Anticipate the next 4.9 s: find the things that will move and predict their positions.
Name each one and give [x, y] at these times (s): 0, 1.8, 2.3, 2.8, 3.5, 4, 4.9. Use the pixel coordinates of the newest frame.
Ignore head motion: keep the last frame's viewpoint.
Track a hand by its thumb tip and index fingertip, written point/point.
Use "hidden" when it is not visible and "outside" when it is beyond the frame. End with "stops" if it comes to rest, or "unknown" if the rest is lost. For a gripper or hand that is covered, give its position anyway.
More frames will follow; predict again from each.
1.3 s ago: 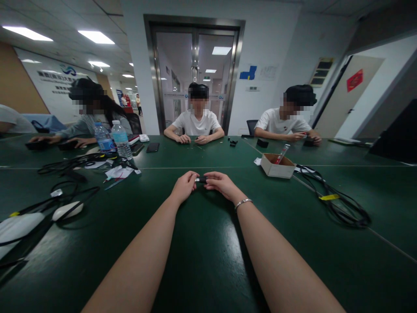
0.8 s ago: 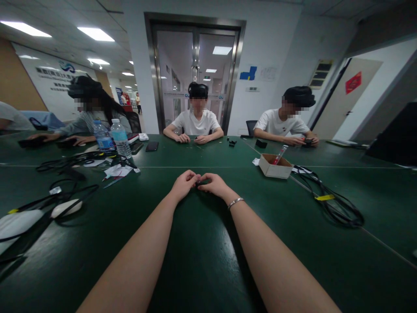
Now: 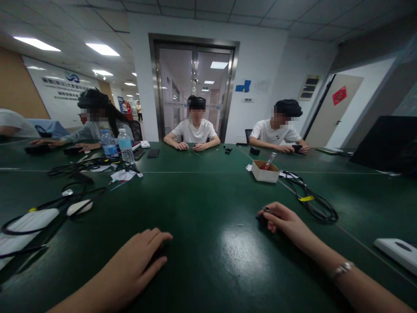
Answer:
small black device with a silver end: [262, 219] hidden hidden [177, 221] [190, 181] [195, 181] [197, 177]

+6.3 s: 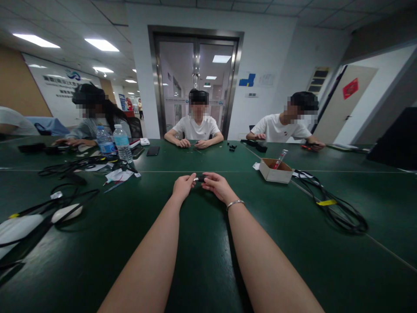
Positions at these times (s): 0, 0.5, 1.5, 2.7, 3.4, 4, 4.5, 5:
left hand: [195, 174]/[195, 184] [198, 176]/[197, 182] [196, 177]/[196, 175] [195, 176]/[198, 177] stops

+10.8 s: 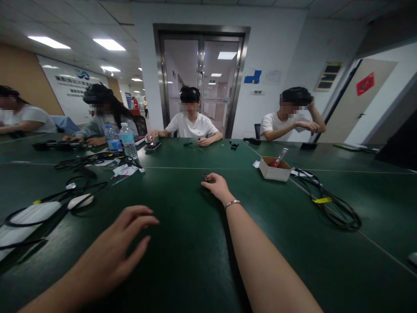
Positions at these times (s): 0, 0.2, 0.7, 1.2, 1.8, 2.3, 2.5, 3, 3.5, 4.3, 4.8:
small black device with a silver end: [207, 178] [204, 179] [201, 179] [201, 177] stops
right hand: [202, 183]/[205, 181] [202, 184]/[204, 181] [202, 182]/[201, 179] [204, 174]/[205, 172] [204, 177]/[205, 171] [204, 179]/[204, 172] [203, 179]/[204, 172] [203, 178]/[204, 172] [202, 177]/[204, 172] [202, 173]/[204, 173] [201, 173]/[203, 173]

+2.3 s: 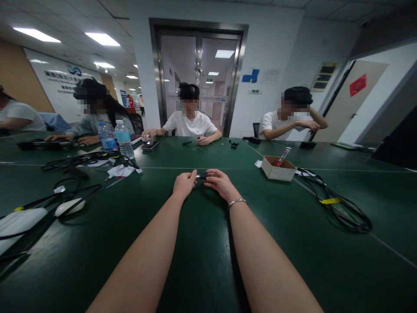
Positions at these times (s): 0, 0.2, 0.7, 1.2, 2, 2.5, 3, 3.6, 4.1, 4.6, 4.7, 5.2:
left hand: [196, 170]/[196, 183] [197, 170]/[196, 183] [197, 170]/[196, 184] [197, 171]/[196, 183] [199, 172]/[197, 182] [199, 172]/[197, 182] [198, 171]/[196, 184] [199, 173]/[199, 175] stops

